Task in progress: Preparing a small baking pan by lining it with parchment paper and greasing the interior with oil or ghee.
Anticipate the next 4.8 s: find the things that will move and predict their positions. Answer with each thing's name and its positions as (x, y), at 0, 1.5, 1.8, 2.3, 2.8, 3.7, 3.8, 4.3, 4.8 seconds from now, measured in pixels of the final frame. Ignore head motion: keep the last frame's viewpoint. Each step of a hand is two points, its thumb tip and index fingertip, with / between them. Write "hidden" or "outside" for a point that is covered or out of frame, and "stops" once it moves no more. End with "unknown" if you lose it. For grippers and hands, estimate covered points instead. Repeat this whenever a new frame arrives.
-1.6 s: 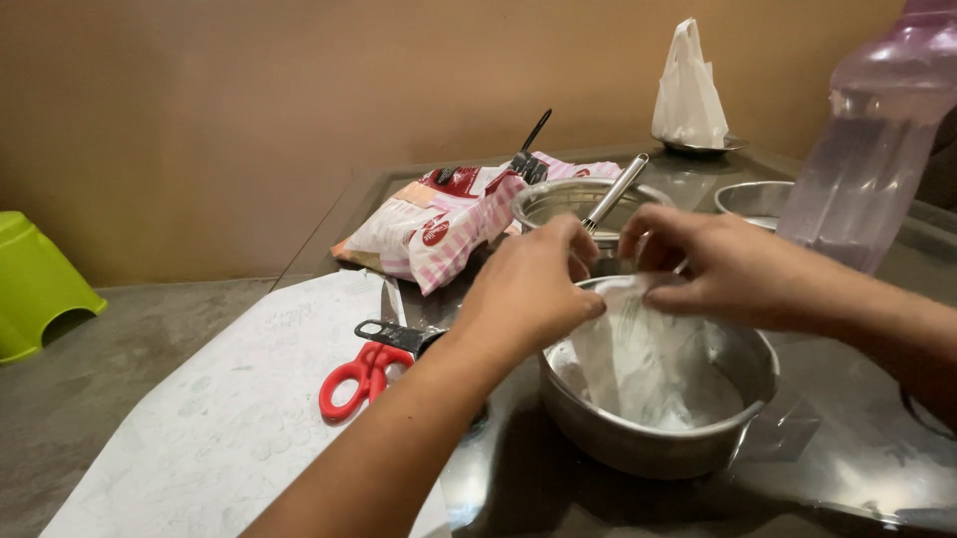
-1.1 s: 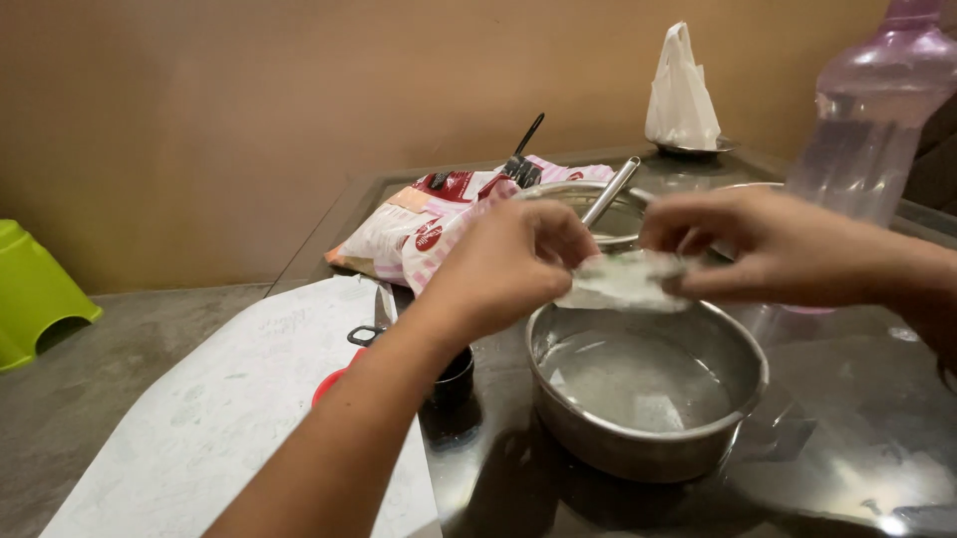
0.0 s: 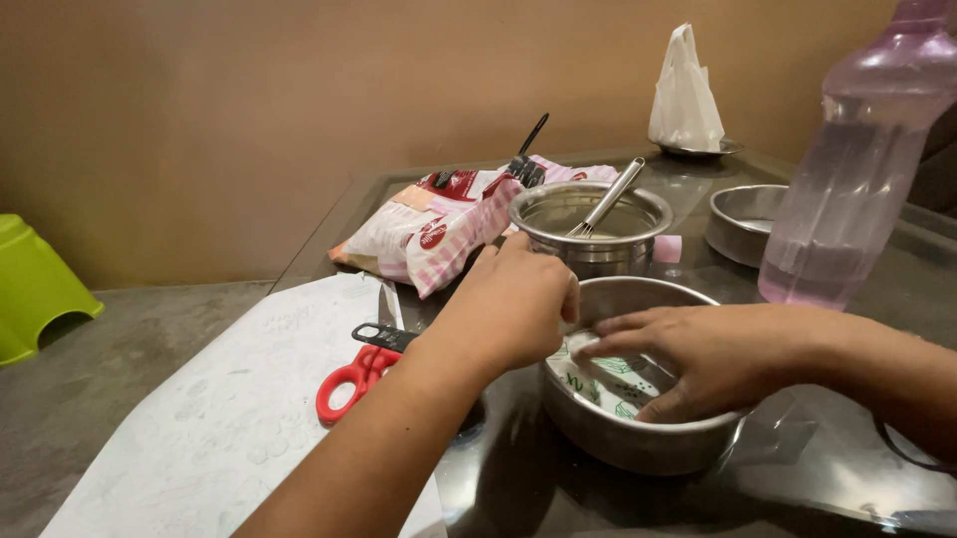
round parchment paper with green print: (613, 383) (611, 378) (612, 375) (620, 376) (617, 376) (632, 369) stops
left hand: (550, 326)/(561, 321) (564, 368)/(550, 338) (565, 353)/(552, 330) (559, 349)/(552, 332) (565, 349)/(550, 338) (557, 345)/(551, 336) (560, 345)/(552, 336) (550, 321)/(545, 308) (550, 311)/(541, 295)
right hand: (645, 425)/(580, 353) (622, 393)/(640, 391) (617, 394)/(587, 342) (634, 384)/(633, 342) (630, 390)/(605, 344) (667, 369)/(670, 370) (645, 360)/(642, 351) (632, 393)/(631, 391) (680, 381)/(661, 399)

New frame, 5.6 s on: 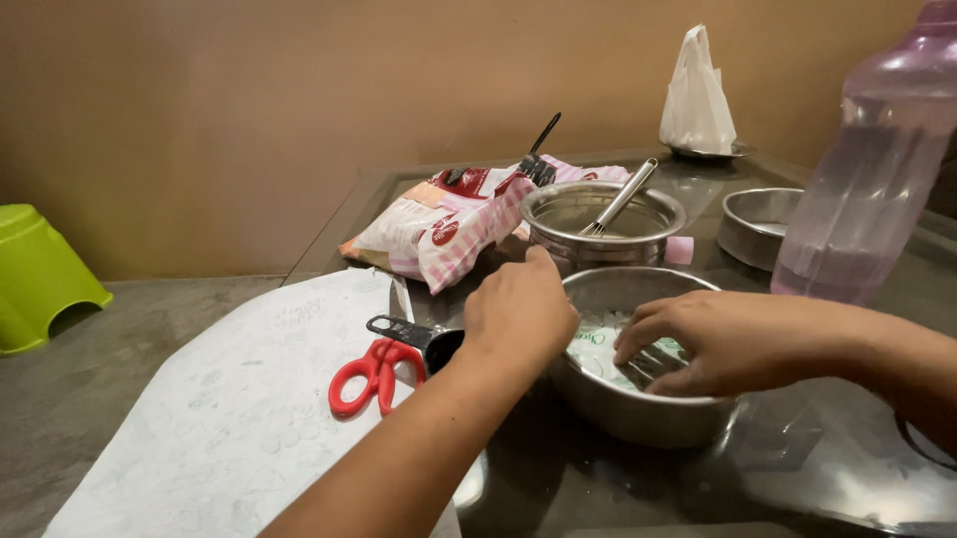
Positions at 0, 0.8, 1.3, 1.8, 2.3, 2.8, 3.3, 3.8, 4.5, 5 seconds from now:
round parchment paper with green print: (622, 359) (632, 362) (623, 367) (621, 365) (638, 372) (634, 366) (645, 377) (652, 376) (639, 370) (638, 369)
left hand: (550, 296)/(529, 272) (563, 301)/(575, 278) (561, 291)/(573, 283) (563, 289)/(574, 282) (568, 287)/(569, 289) (565, 296)/(574, 281) (568, 292)/(574, 285) (568, 292)/(576, 285) stops
right hand: (656, 396)/(629, 364) (598, 382)/(586, 343) (617, 363)/(647, 345) (641, 372)/(642, 366) (661, 414)/(612, 383) (638, 397)/(593, 366) (668, 429)/(599, 394) (693, 422)/(616, 399) (715, 409)/(693, 391) (715, 412)/(699, 399)

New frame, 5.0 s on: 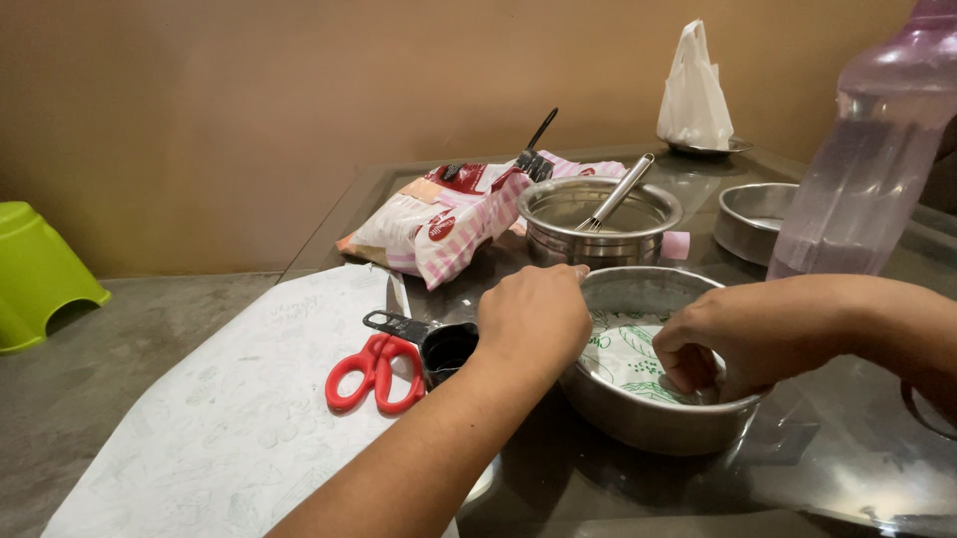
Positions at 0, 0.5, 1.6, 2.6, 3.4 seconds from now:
right hand: (714, 405)/(698, 392) (712, 392)/(681, 373) (726, 403)/(730, 401) (651, 388)/(684, 342) (679, 334)/(653, 335)

